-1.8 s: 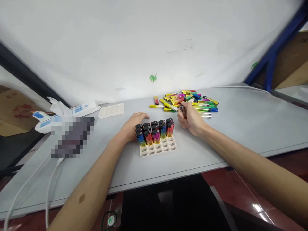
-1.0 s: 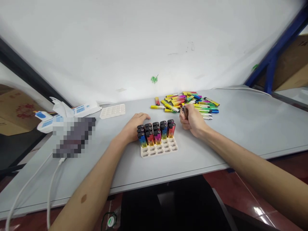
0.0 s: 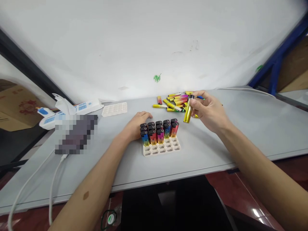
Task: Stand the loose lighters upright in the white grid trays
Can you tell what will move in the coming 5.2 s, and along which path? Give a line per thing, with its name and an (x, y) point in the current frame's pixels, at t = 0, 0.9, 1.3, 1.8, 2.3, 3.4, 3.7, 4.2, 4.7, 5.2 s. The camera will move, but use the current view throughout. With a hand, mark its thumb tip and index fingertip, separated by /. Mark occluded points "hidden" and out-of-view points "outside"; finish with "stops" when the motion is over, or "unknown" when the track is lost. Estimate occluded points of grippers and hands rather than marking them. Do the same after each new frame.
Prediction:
silver and gold lighter: (189, 109) (169, 135) stops
silver and gold lighter: (210, 118) (210, 118) (210, 118) (206, 120) (203, 121) (184, 110) (185, 110) (188, 114) (187, 115) (184, 112)
right hand: (189, 100)/(191, 98) (166, 138)/(173, 129) (166, 132)/(172, 125) (186, 107)/(186, 114) (210, 126)/(208, 123) (180, 102)/(175, 103) (180, 100)/(183, 104) (183, 101)/(188, 116) (182, 103)/(186, 117) (182, 101)/(179, 113)

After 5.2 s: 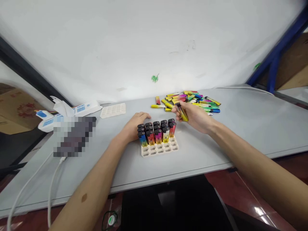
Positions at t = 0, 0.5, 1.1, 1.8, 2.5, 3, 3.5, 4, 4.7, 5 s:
silver and gold lighter: (182, 112) (178, 126) (174, 132) stops
green and gold lighter: hidden hidden hidden (199, 105) (192, 106) (185, 112) (185, 114) (188, 111) (187, 112) (184, 115)
right hand: (179, 101)/(177, 113) (180, 119)/(180, 118) (178, 132)/(181, 125) (198, 109)/(198, 106) (189, 101)/(193, 104) (180, 105)/(180, 112) (177, 105)/(180, 112) (185, 103)/(190, 115) (184, 99)/(181, 114) (176, 108)/(185, 116)

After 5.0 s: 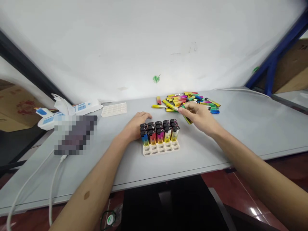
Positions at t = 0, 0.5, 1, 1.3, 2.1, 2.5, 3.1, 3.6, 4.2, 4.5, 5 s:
green and gold lighter: (186, 116) (144, 142) stops
silver and gold lighter: hidden hidden hidden hidden (184, 106) (181, 110) (183, 110) (184, 109) (178, 111) (174, 114) (161, 134)
right hand: (179, 108)/(187, 116) (149, 145)/(144, 140) (153, 124)/(151, 124) (181, 102)/(183, 104) (178, 102)/(179, 101) (177, 100)/(174, 109) (180, 100)/(185, 113) (181, 98)/(186, 112) (175, 102)/(175, 114) (175, 104)/(178, 110) (162, 131)/(167, 123)

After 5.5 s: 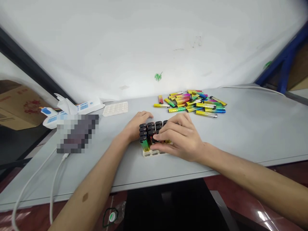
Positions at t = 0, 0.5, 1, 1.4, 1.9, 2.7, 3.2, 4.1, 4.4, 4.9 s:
silver and gold lighter: (206, 114) (206, 114) (191, 115) (186, 115) (184, 112) (191, 109) (192, 108) (178, 118) (164, 137) (165, 139)
right hand: (151, 147)/(156, 139) (153, 144)/(156, 135) (190, 112)/(192, 113) (190, 117)/(191, 115) (180, 105)/(185, 108) (188, 100)/(195, 111) (190, 98)/(196, 111) (182, 113)/(184, 106) (162, 140)/(164, 130) (164, 138)/(166, 132)

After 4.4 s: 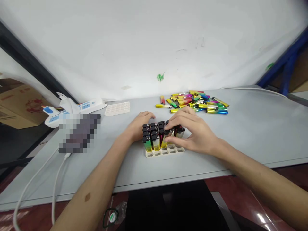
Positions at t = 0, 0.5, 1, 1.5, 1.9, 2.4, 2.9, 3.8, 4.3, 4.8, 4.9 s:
silver and gold lighter: (208, 107) (208, 107) (205, 106) (203, 105) (199, 103) (199, 103) (194, 112) (196, 110) (189, 110) (183, 127) (177, 133)
right hand: (165, 140)/(167, 131) (167, 138)/(169, 132) (186, 106)/(185, 109) (207, 110)/(203, 105) (191, 99)/(192, 104) (188, 103)/(189, 101) (188, 98)/(192, 107) (193, 100)/(198, 113) (190, 97)/(186, 109) (183, 120)/(186, 117) (174, 134)/(179, 128)

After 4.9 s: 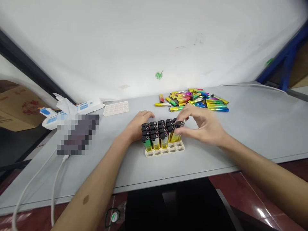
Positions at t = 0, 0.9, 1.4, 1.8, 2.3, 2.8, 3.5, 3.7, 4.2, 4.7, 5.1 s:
silver and gold lighter: (176, 132) (170, 137) stops
blue and gold lighter: (218, 109) (218, 109) (218, 109) (218, 109) (216, 109) (214, 109) (215, 103) (206, 95) (200, 110) (197, 112) (196, 111)
left hand: (150, 127)/(154, 119) (152, 125)/(154, 119) (152, 124)/(154, 119) (152, 122)/(154, 118) (150, 126)/(154, 118) (152, 119)/(153, 118) stops
right hand: (174, 133)/(179, 126) (167, 143)/(171, 132) (168, 141)/(172, 132) (193, 103)/(196, 100) (207, 106)/(211, 103) (220, 114)/(219, 107) (206, 94)/(209, 98) (197, 85)/(199, 92) (195, 91)/(189, 112) (188, 98)/(191, 114) (188, 101)/(191, 115)

